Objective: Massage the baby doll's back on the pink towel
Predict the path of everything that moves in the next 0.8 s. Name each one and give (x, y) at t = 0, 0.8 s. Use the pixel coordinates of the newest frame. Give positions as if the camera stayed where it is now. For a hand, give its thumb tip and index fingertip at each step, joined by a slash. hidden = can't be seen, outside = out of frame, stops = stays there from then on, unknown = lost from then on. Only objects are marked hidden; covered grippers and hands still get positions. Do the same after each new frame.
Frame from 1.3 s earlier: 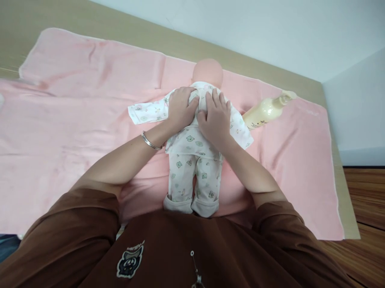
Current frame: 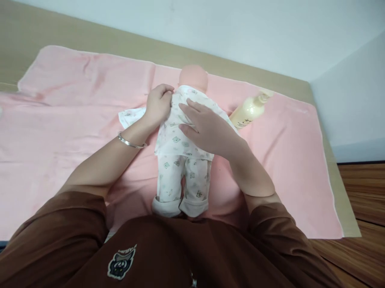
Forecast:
left hand: (169, 94)/(175, 92) (243, 66)/(249, 90)
right hand: (185, 123)/(179, 104) (267, 54)/(243, 79)

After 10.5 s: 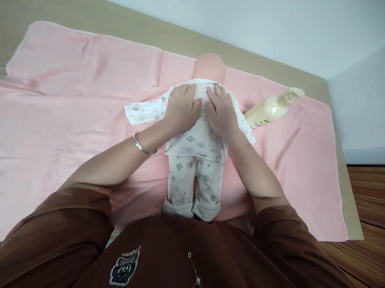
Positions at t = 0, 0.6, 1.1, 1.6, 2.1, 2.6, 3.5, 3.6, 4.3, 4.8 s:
left hand: (203, 100)/(201, 89) (197, 96)/(195, 89) (202, 97)/(203, 92) (208, 111)/(207, 93) (203, 98)/(204, 92) (200, 99)/(205, 98) unknown
right hand: (208, 103)/(206, 90) (205, 117)/(205, 97) (202, 112)/(207, 94) (208, 102)/(216, 89) (204, 114)/(206, 95) (206, 111)/(213, 93) (206, 108)/(213, 95) (204, 111)/(211, 95) (209, 107)/(214, 94) (211, 98)/(213, 101)

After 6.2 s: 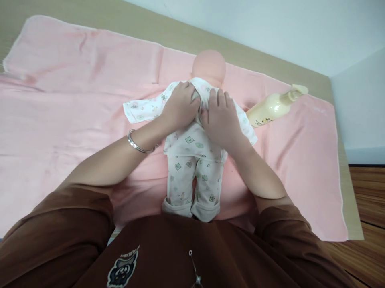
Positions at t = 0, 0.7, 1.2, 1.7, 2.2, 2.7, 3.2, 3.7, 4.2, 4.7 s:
left hand: (197, 96)/(202, 99) (202, 95)/(198, 89) (200, 96)/(198, 89) (202, 103)/(206, 97) (205, 105)/(202, 90) (197, 98)/(201, 95) (202, 99)/(205, 97) (203, 107)/(207, 95) (202, 95)/(199, 88) (202, 96)/(196, 90)
right hand: (203, 108)/(209, 93) (206, 96)/(214, 96) (207, 96)/(215, 95) (210, 95)/(217, 96) (213, 99)/(212, 94) (204, 109)/(211, 92) (205, 108)/(211, 91) (212, 99)/(215, 98) (207, 101)/(215, 96) (205, 97)/(215, 95)

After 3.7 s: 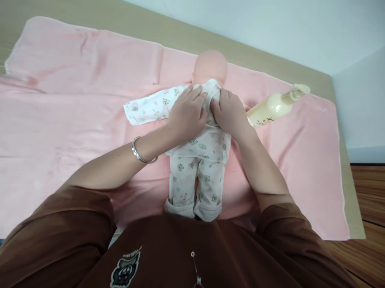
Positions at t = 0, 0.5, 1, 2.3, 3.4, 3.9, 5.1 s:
left hand: (204, 107)/(208, 95) (204, 96)/(200, 88) (203, 97)/(197, 90) (204, 106)/(207, 102) (202, 99)/(202, 91) (200, 98)/(202, 100) (205, 93)/(199, 89)
right hand: (213, 99)/(216, 98) (209, 101)/(216, 96) (207, 98)/(216, 95) (212, 100)/(218, 87) (207, 108)/(212, 91) (207, 108)/(213, 92) (209, 95)/(218, 96)

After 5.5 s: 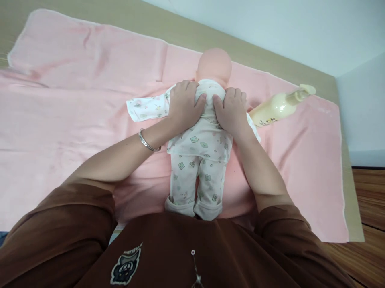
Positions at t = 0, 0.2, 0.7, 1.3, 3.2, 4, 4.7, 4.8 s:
left hand: (207, 89)/(202, 88) (209, 98)/(209, 94) (203, 92)/(210, 94) (205, 103)/(210, 96) unknown
right hand: (213, 94)/(222, 95) (213, 94)/(223, 95) (207, 111)/(211, 92) (210, 103)/(212, 84) (207, 110)/(211, 91) (211, 96)/(219, 96) (213, 98)/(222, 95) (213, 99)/(221, 94)

